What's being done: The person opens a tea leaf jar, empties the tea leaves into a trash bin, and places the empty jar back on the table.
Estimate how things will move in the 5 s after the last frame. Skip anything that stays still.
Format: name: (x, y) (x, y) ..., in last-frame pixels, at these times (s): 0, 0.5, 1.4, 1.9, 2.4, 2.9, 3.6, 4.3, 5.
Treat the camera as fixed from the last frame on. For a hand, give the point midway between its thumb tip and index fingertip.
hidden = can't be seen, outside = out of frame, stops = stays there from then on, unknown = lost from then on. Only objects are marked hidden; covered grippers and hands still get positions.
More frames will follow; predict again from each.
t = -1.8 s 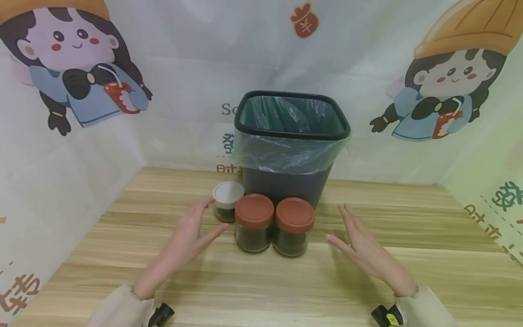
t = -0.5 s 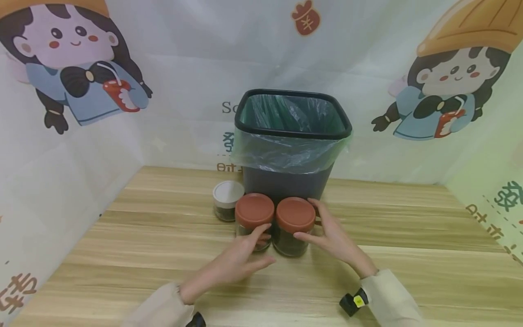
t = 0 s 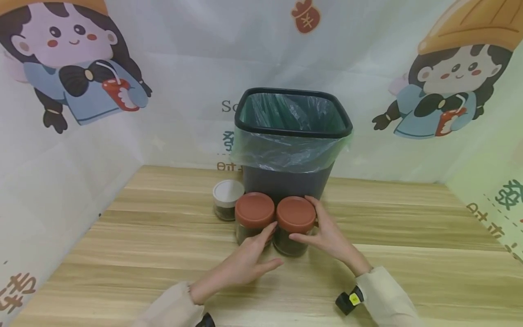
glass tea jar: (291, 240) (292, 246) (291, 260) (289, 264) (288, 266) stops
red jar lid: (296, 213) (298, 218) (296, 233) (293, 238) (291, 240) stops
left hand: (273, 234) (274, 234) (277, 238) (279, 241) (281, 243) stops
right hand: (290, 211) (291, 218) (290, 230) (288, 234) (285, 234) (278, 233) stops

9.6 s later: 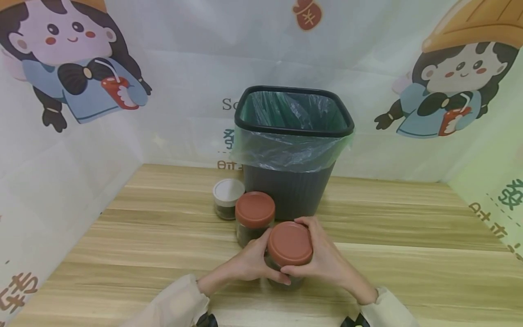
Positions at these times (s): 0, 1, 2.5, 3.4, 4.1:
glass tea jar: (286, 271) (286, 270) (286, 270) (287, 263) (289, 259)
red jar lid: (290, 243) (291, 243) (292, 242) (303, 230) (331, 227)
right hand: (280, 238) (281, 237) (284, 235) (296, 225) (320, 221)

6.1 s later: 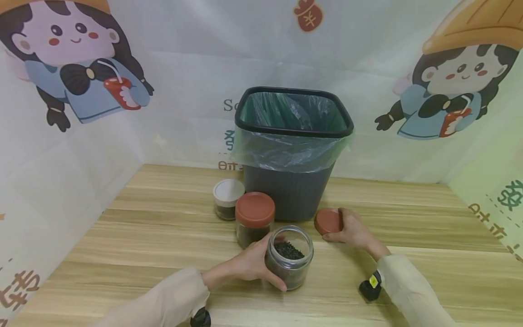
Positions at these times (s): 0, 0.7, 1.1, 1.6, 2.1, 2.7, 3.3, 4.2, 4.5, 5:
glass tea jar: (289, 259) (290, 259) (291, 259) (288, 256) (260, 229) (210, 174) (200, 130) (212, 67) (223, 67) (234, 73)
left hand: (278, 252) (278, 254) (279, 254) (279, 252) (257, 229) (212, 178) (201, 135) (207, 82) (216, 81) (224, 83)
right hand: (320, 218) (318, 217) (319, 214) (325, 211) (329, 207) (339, 176) (344, 127) (329, 104) (324, 118) (324, 124)

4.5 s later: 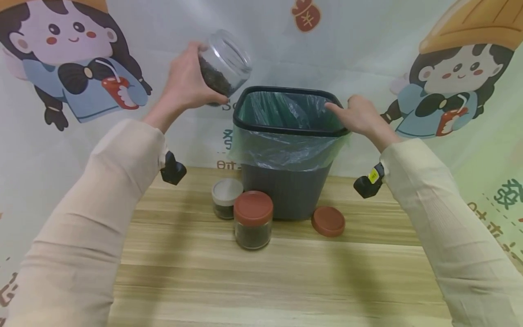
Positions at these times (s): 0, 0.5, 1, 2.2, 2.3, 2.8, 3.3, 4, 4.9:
glass tea jar: (221, 66) (232, 72) (241, 73) (252, 75) (253, 75) (256, 76) (254, 75) (258, 75) (260, 74)
left hand: (214, 80) (222, 82) (230, 82) (237, 73) (238, 74) (241, 73) (239, 71) (244, 69) (251, 65)
right hand: (322, 117) (322, 124) (326, 125) stops

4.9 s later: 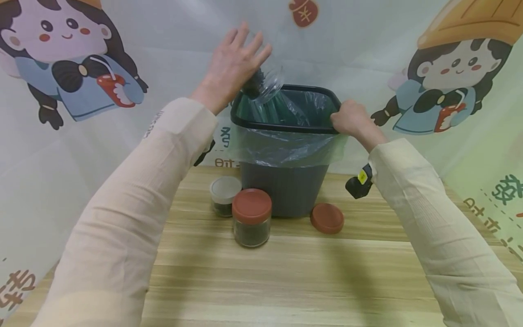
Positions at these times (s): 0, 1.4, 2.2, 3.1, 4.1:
left hand: (248, 61) (254, 58) (255, 60) (259, 59) (261, 61)

